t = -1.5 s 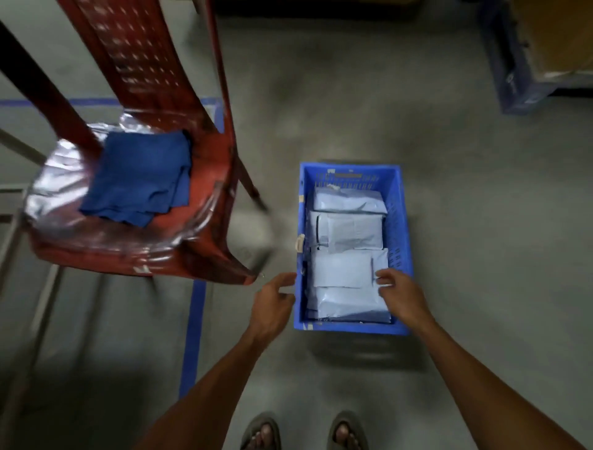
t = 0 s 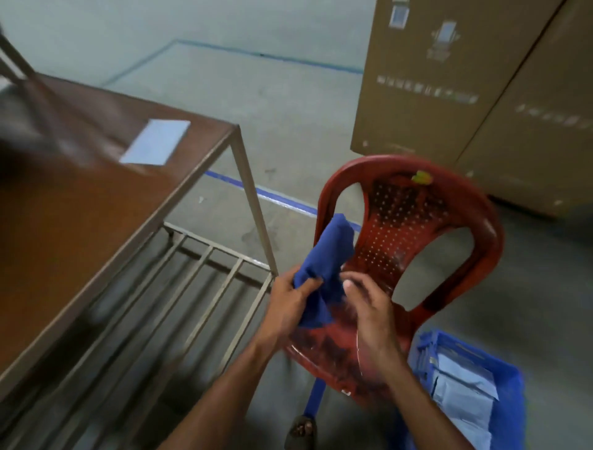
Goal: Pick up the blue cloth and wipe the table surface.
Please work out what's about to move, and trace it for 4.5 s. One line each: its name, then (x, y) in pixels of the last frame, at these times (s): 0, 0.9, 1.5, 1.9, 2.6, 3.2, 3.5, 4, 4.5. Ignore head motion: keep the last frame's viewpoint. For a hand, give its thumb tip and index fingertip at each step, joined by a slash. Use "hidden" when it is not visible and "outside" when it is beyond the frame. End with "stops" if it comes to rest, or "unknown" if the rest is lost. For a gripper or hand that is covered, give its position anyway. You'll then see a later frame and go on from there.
blue cloth: (326, 267) (67, 424) outside outside (49, 189) (20, 153) (3, 146) (15, 133) (11, 129)
left hand: (320, 282)/(321, 275) outside outside outside outside outside outside outside outside
right hand: (343, 282)/(337, 278) (92, 424)/(70, 397) unknown

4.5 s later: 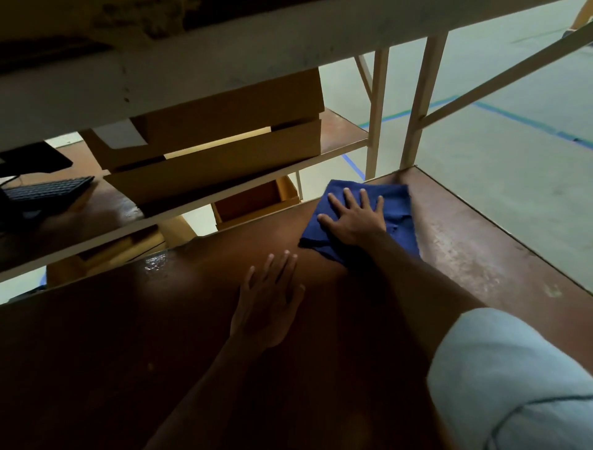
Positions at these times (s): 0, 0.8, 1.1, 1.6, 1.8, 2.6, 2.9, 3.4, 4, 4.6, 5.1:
blue cloth: (363, 223) (414, 201) (427, 219) (466, 274) (453, 342) (541, 331) (524, 359) outside outside outside outside
left hand: (299, 283)/(294, 252) (299, 285)/(295, 252) (300, 287)/(295, 255) (300, 286)/(294, 255) (306, 289)/(295, 259) (319, 417)/(317, 352) (320, 415)/(319, 352) (320, 414)/(318, 356) (321, 410)/(318, 351) outside/(297, 432) outside/(129, 428)
right hand: (319, 216)/(328, 193) (375, 191)/(386, 174) (385, 203)/(400, 186) (418, 255)/(431, 228) (406, 329)/(406, 283) (490, 299)/(519, 275) (464, 332)/(478, 290) outside outside outside outside

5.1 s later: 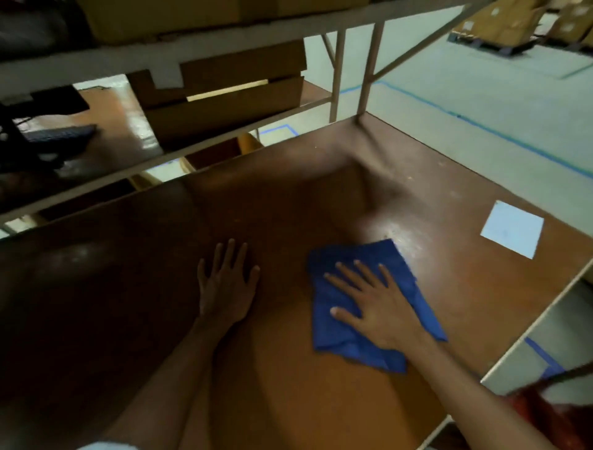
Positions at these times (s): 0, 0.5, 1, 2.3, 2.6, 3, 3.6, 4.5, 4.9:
blue cloth: (368, 302) (304, 242) (291, 172) (250, 195) (244, 239) (266, 257) (278, 354) outside (153, 383)
left hand: (256, 265)/(243, 241) (219, 249)/(200, 230) (207, 247)/(190, 227) (196, 245)/(181, 228) (138, 279)/(126, 258) (135, 289)/(123, 265) (170, 334)/(168, 298) (132, 413)/(131, 365) (47, 366)/(48, 335)
right hand: (336, 303)/(336, 269) (277, 253)/(269, 224) (261, 171)/(271, 158) (231, 203)/(227, 184) (225, 249)/(218, 224) (238, 258)/(246, 230) (250, 366)/(254, 321) outside/(245, 402) (120, 405)/(124, 351)

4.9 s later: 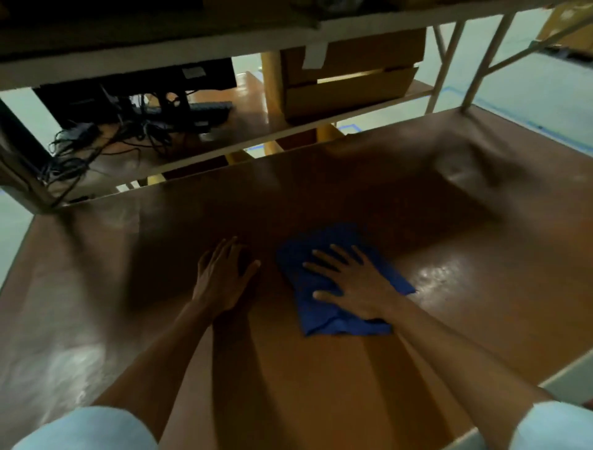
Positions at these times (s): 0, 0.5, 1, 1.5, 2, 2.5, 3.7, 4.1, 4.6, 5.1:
blue cloth: (340, 281) (332, 204) (278, 185) (282, 168) (288, 194) (262, 260) (280, 386) (183, 355) (209, 244) (179, 206)
left hand: (258, 258)/(245, 242) (236, 234)/(223, 215) (237, 234)/(224, 211) (238, 233)/(226, 213) (227, 234)/(215, 220) (147, 281)/(140, 262) (111, 336)/(100, 313) (86, 322)/(74, 299) (81, 320)/(73, 296) (87, 319)/(70, 293)
right hand: (319, 290)/(312, 257) (304, 199)/(317, 182) (260, 189)/(257, 175) (259, 167)/(266, 155) (262, 193)/(272, 177) (241, 268)/(241, 239) (236, 392)/(260, 342) (132, 377)/(141, 327) (181, 233)/(192, 217) (153, 216)/(152, 199)

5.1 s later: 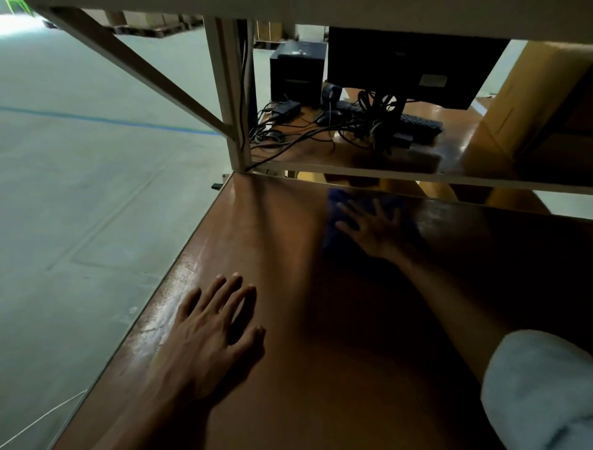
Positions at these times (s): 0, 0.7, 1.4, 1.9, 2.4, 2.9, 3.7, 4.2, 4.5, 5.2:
blue cloth: (369, 224) (294, 218) (263, 203) (335, 242) (295, 356) (264, 291) outside outside outside outside
left hand: (260, 322)/(250, 278) (263, 322)/(254, 274) (260, 324)/(250, 274) (224, 337)/(215, 300) (139, 437)/(127, 362) outside outside outside outside outside
right hand: (340, 223)/(342, 203) (267, 218)/(267, 196) (221, 197)/(231, 179) (311, 236)/(323, 221) (226, 374)/(234, 316) (217, 291)/(248, 262) outside outside outside outside

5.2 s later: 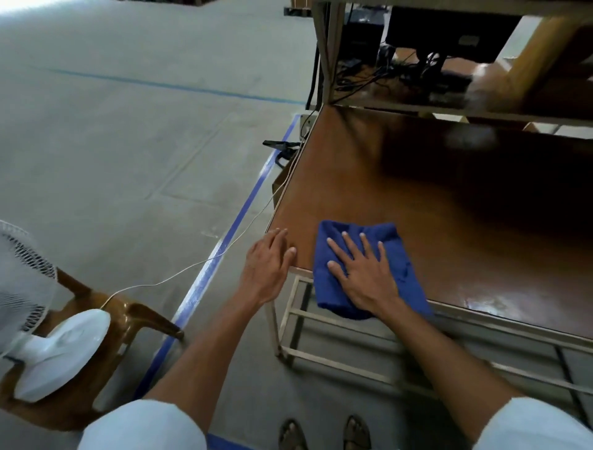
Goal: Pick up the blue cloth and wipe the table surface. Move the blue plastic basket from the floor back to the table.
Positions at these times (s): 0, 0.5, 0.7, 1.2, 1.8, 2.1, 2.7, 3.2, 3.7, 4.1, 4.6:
blue cloth: (365, 269) (414, 282) (465, 301) outside outside outside outside outside stops
left hand: (294, 246)/(286, 228) (327, 272)/(310, 240) (354, 279)/(340, 252) outside outside outside outside outside outside outside outside
right hand: (330, 264)/(330, 238) (390, 301)/(391, 261) (461, 313)/(453, 285) outside outside outside outside outside outside outside outside

